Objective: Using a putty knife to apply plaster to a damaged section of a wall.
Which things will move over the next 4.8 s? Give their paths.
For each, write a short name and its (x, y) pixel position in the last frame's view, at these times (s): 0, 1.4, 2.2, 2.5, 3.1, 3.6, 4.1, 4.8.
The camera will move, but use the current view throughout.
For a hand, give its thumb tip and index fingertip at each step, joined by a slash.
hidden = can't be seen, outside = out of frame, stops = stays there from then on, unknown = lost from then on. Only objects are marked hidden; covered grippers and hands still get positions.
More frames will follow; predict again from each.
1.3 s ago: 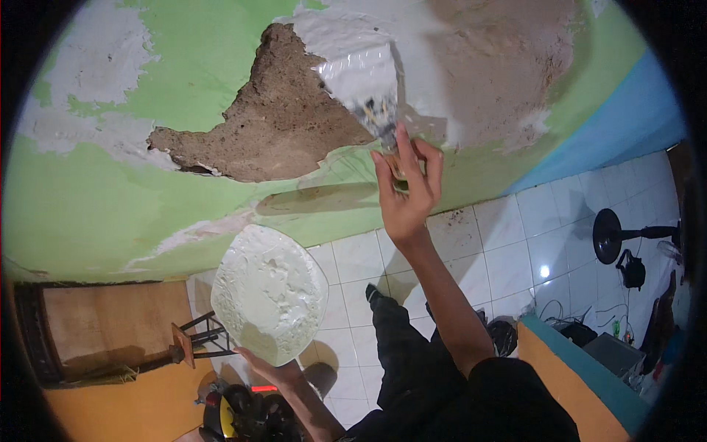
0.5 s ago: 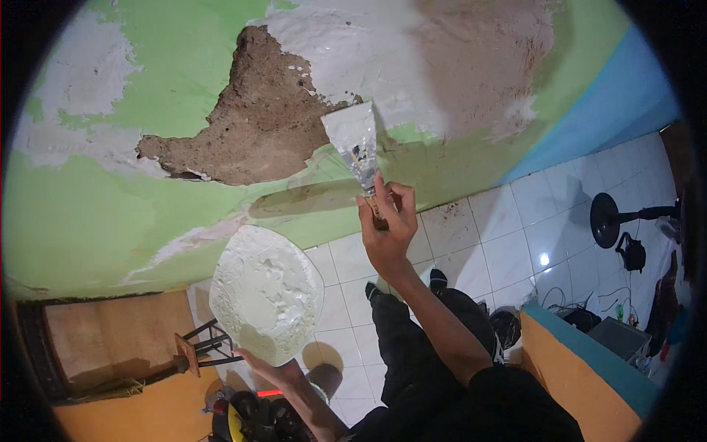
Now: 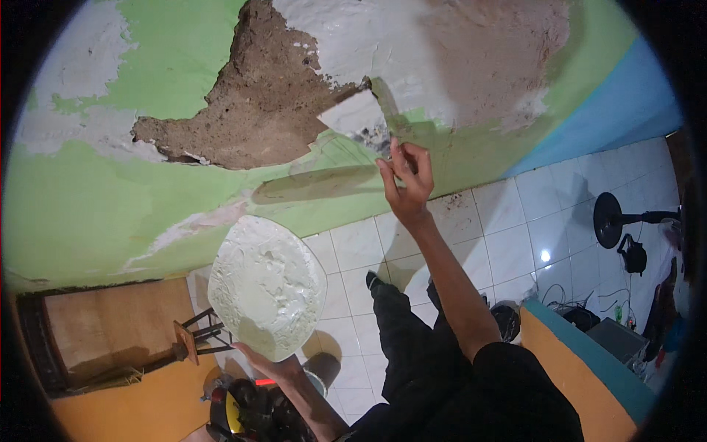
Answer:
putty knife with green-tipped wooden handle: (376, 136) (373, 139) (381, 128) (387, 154) (375, 158) (382, 188) (356, 236) (368, 135)
square plate of white plaster: (266, 287) (268, 280) (262, 278) (261, 298) (271, 290) (265, 303) (266, 300) (280, 276)
left hand: (233, 347)/(243, 319) (235, 336)/(244, 308) (231, 335)/(241, 310) (230, 353)/(239, 327) (235, 346)/(244, 319) (232, 358)/(240, 333) (231, 351)/(241, 327) (249, 315)/(258, 295)
right hand: (381, 161)/(390, 138) (377, 161)/(388, 163) (385, 146)/(393, 159) (395, 168)/(403, 180) (386, 183)/(393, 196) (384, 213)/(382, 218) (378, 259)/(373, 241) (372, 156)/(377, 140)

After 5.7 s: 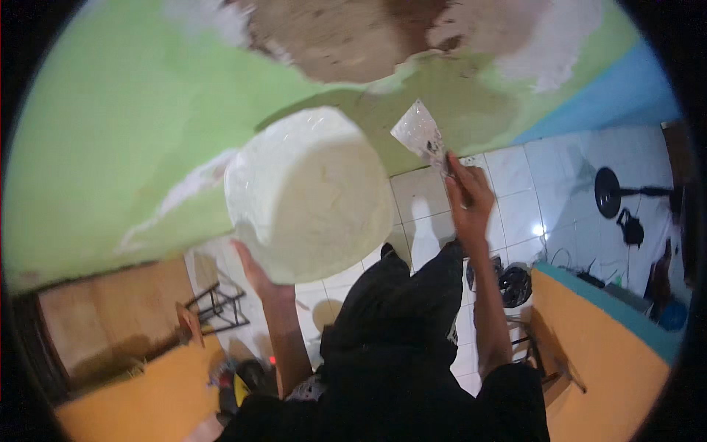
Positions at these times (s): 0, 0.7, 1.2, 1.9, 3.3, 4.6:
putty knife with green-tipped wooden handle: (434, 151) (247, 274) (264, 271) (479, 66) (485, 73) (495, 70)
square plate of white plaster: (309, 196) (221, 288) (254, 263) (409, 186) (407, 231) (400, 226)
left hand: (234, 251)/(251, 224) (175, 332)/(187, 300) (193, 305)/(211, 279) (372, 230)/(372, 211) (379, 295)/(373, 265) (372, 293)/(368, 261)
right hand: (448, 188)/(450, 161) (287, 276)/(249, 272) (284, 287)/(278, 269) (490, 79)/(488, 86) (494, 90)/(483, 102) (505, 85)/(492, 101)

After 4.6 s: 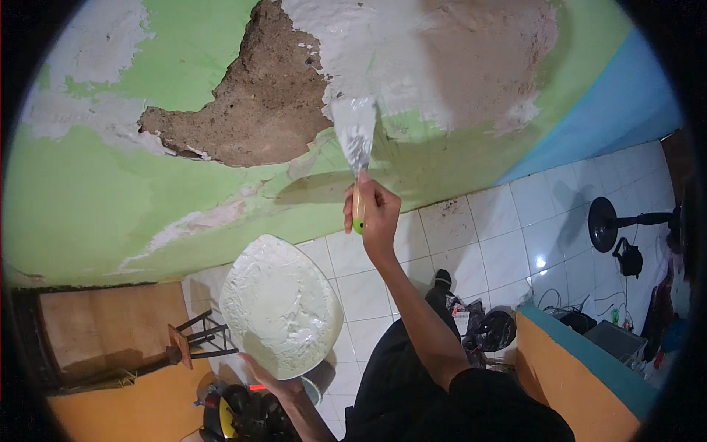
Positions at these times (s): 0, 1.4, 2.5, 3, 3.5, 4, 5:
putty knife with green-tipped wooden handle: (358, 157) (368, 166) (369, 155) (358, 145) (372, 230) (341, 149) (278, 348)
square plate of white plaster: (281, 306) (283, 311) (260, 312) (259, 324) (247, 320) (264, 308) (237, 349)
left hand: (240, 357)/(252, 330) (248, 355)/(257, 331) (227, 362)/(239, 335) (231, 374)/(239, 350) (216, 368)/(226, 344) (231, 353)/(241, 332) (205, 392)/(216, 370)
right hand: (368, 174)/(353, 195) (369, 189)/(379, 172) (370, 177)/(379, 173) (363, 174)/(369, 165) (368, 249)/(372, 250) (347, 161)/(346, 175) (287, 354)/(289, 341)

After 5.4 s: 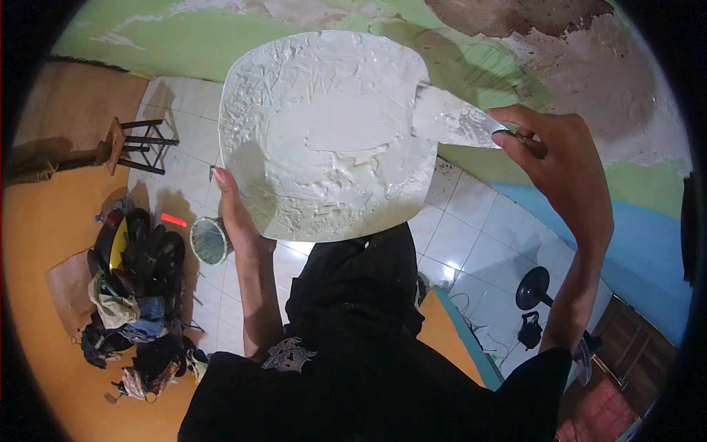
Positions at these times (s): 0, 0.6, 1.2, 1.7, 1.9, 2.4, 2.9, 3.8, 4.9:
putty knife with green-tipped wooden handle: (481, 127) (495, 126) (580, 95) (585, 97) (584, 103) (572, 79) (573, 103) (565, 65) (561, 81)
square plate of white plaster: (327, 136) (370, 135) (453, 129) (446, 128) (440, 127) (439, 123) (434, 122) (419, 115) (433, 134)
left hand: (213, 171)/(248, 148) (254, 158)/(285, 140) (395, 123)/(391, 119) (389, 125)/(386, 118) (381, 124)/(377, 118) (386, 120)/(383, 111) (382, 119)/(379, 110) (368, 116)/(366, 104) (394, 137)/(390, 122)
right hand: (502, 140)/(500, 118) (517, 166)/(511, 126) (586, 120)/(578, 119) (592, 119)/(586, 117) (590, 122)/(585, 120) (577, 97)/(573, 99) (576, 119)/(569, 124) (563, 81)/(550, 84) (561, 94)/(551, 97)

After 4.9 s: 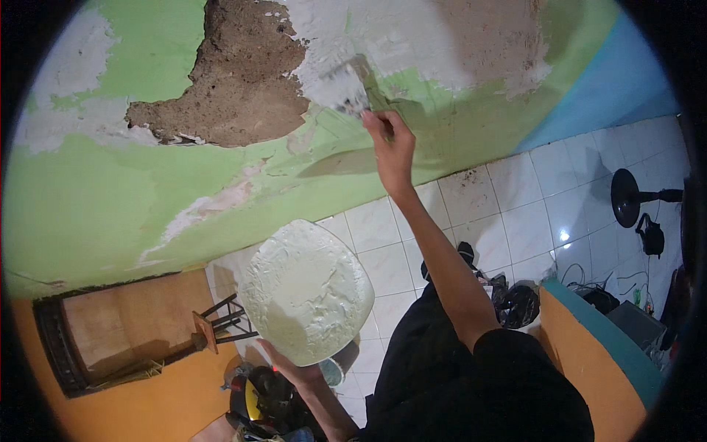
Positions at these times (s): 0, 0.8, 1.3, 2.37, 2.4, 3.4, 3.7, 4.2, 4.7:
putty knife with green-tipped wooden handle: (353, 103) (310, 132) (275, 139) (202, 153) (199, 157) (269, 106) (254, 88) (247, 89) (246, 85)
square plate of white plaster: (307, 292) (271, 313) (236, 342) (213, 357) (214, 357) (257, 375) stops
left hand: (258, 341)/(270, 315) (235, 367)/(244, 342) (214, 392)/(222, 370) (201, 414)/(208, 390) (201, 415)/(208, 390) (246, 440)/(251, 411) (247, 437)/(252, 408) stops
right hand: (365, 117)/(371, 127) (310, 154)/(297, 171) (268, 154)/(249, 175) (206, 127)/(186, 159) (205, 129)/(184, 162) (281, 90)/(250, 125) (279, 65)/(245, 100) (273, 67)/(235, 107) (264, 62)/(229, 103)

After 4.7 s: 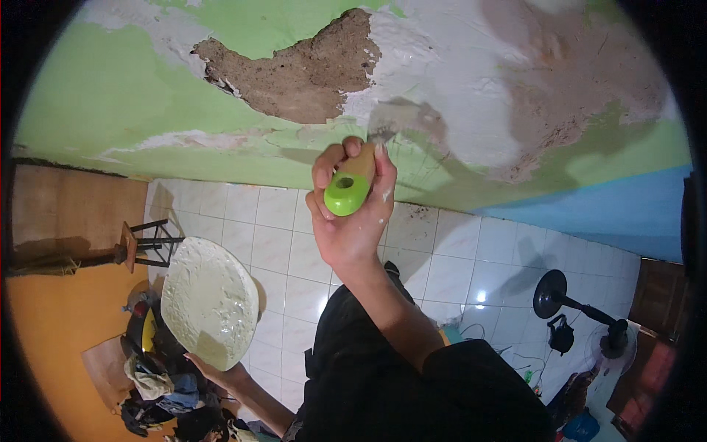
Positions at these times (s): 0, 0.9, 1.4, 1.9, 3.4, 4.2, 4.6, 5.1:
putty knife with green-tipped wooden handle: (369, 149) (377, 161) (390, 195) hidden (222, 256) (383, 134) (387, 131) (399, 152)
square plate of white plaster: (209, 303) (219, 304) (231, 296) hidden hidden (320, 236) (323, 237) (308, 255)
left hand: (187, 357)/(191, 335) (192, 357)/(199, 335) (202, 344)/(208, 324) unknown
right hand: (384, 144)/(354, 152) (355, 193)/(368, 193) (393, 221)/(399, 217) (260, 323)/(257, 321) (260, 261)/(255, 251) (389, 149)/(397, 152) (392, 144)/(400, 150) (404, 166)/(414, 177)

